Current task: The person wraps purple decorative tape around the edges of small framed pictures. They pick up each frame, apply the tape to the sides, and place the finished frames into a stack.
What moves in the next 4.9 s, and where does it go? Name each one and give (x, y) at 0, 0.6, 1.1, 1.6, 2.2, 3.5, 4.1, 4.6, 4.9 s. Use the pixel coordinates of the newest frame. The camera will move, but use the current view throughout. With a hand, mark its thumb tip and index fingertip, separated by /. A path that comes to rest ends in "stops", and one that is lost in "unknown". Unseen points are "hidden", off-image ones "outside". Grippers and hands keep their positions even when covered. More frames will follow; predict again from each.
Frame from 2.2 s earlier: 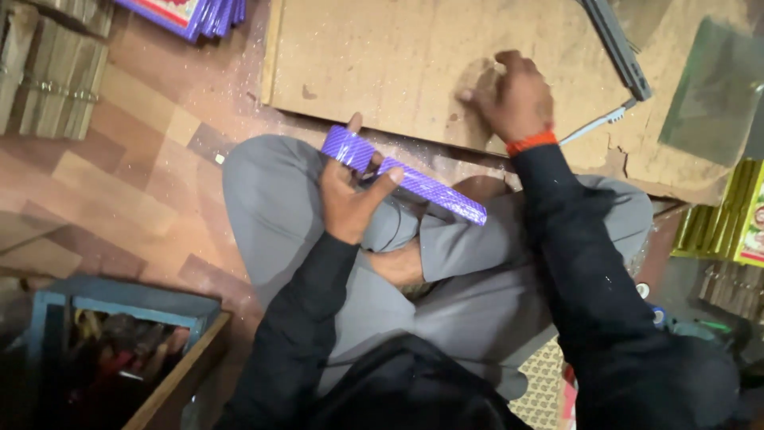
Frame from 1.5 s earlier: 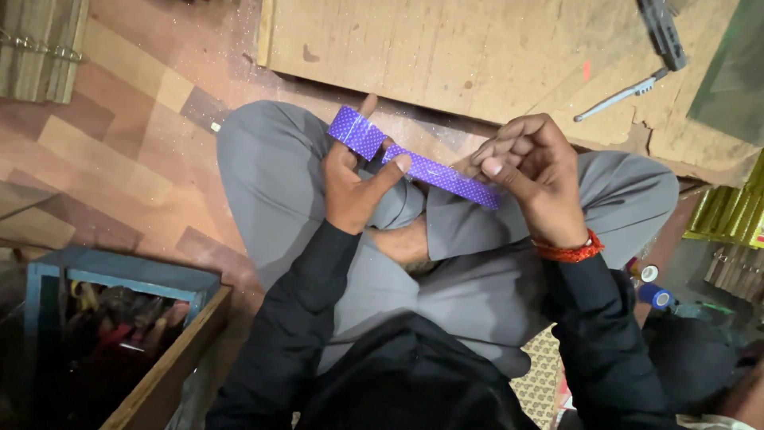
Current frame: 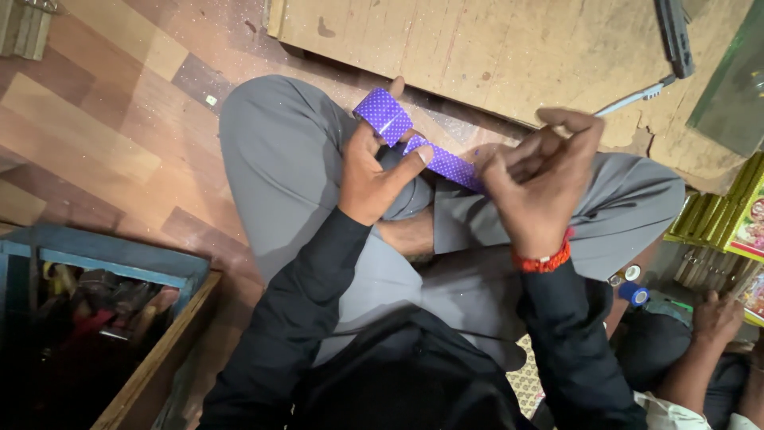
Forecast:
purple dotted tape roll: (383, 116) (396, 112) (393, 112) (397, 111) (393, 103) (385, 147) (382, 141) (378, 139) (369, 110)
purple-edged frame with blue deity picture: (444, 165) (456, 171) (437, 168) (446, 173) (455, 180) (467, 162) (466, 165) (468, 167) (467, 151)
left hand: (428, 154)/(397, 83) (463, 158)/(393, 78) (458, 155)/(400, 81) (427, 133)/(406, 83) (399, 120)/(394, 78) (442, 156)/(401, 110) (445, 159)/(402, 107) (439, 160)/(399, 108) (435, 134)/(389, 74)
right hand: (496, 152)/(545, 126) (484, 215)/(498, 190) (470, 196)/(475, 167) (485, 195)/(497, 162) (436, 172)/(414, 125) (484, 172)/(498, 154) (494, 188)/(491, 182) (489, 184)/(487, 157) (484, 169)/(495, 138)

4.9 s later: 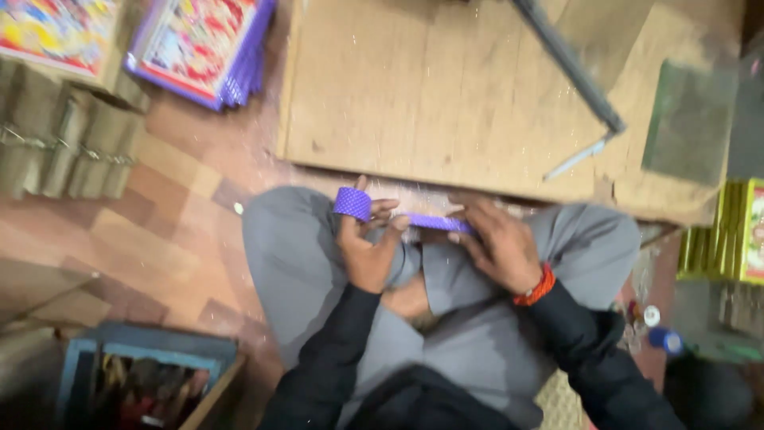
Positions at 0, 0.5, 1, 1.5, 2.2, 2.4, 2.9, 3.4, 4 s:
purple dotted tape roll: (352, 203) (333, 109) (331, 108) (331, 108) (331, 108) (331, 108) (332, 108) (327, 72) (317, 62)
purple-edged frame with blue deity picture: (439, 223) (464, 67) (217, 32) (209, 29) stops
wooden frame with red and yellow picture: (57, 30) (57, 30) (57, 30) (38, 15) outside (417, 111) (464, 81) (432, 135) (432, 135)
left hand: (405, 214)/(364, 175) (357, 133)/(331, 111) (141, 85)/(122, 71) (111, 25)/(95, 6) (245, 66)/(244, 29) (365, 119)/(371, 99) (348, 100)/(340, 67) (339, 78)/(339, 57) (375, 157)/(380, 139)
right hand: (452, 236)/(455, 210) (508, 112)/(517, 76) outside (423, 83)/(408, 65) (545, 144)/(546, 133) (589, 135)/(592, 115) (521, 109)/(516, 94) (617, 145)/(616, 110) (676, 211)/(682, 195)

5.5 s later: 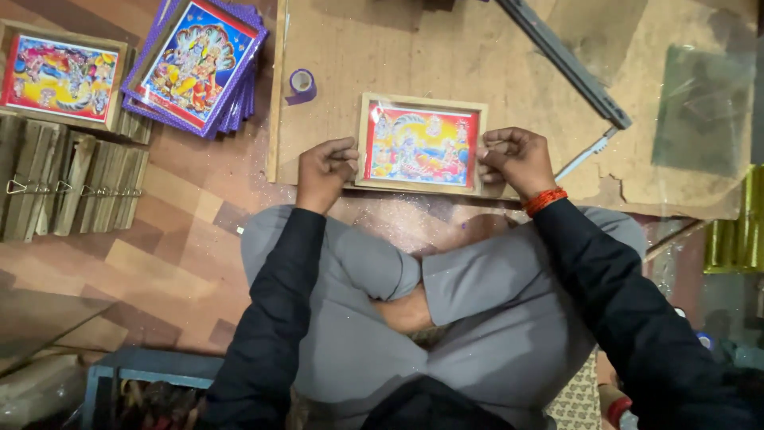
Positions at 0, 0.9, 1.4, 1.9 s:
left hand: (353, 164)/(355, 137) (367, 186)/(354, 143) (351, 172)/(351, 129) (381, 114)/(380, 79)
right hand: (482, 153)/(485, 140) (470, 201)/(470, 181) (451, 214)/(453, 195) (460, 217)/(458, 195)

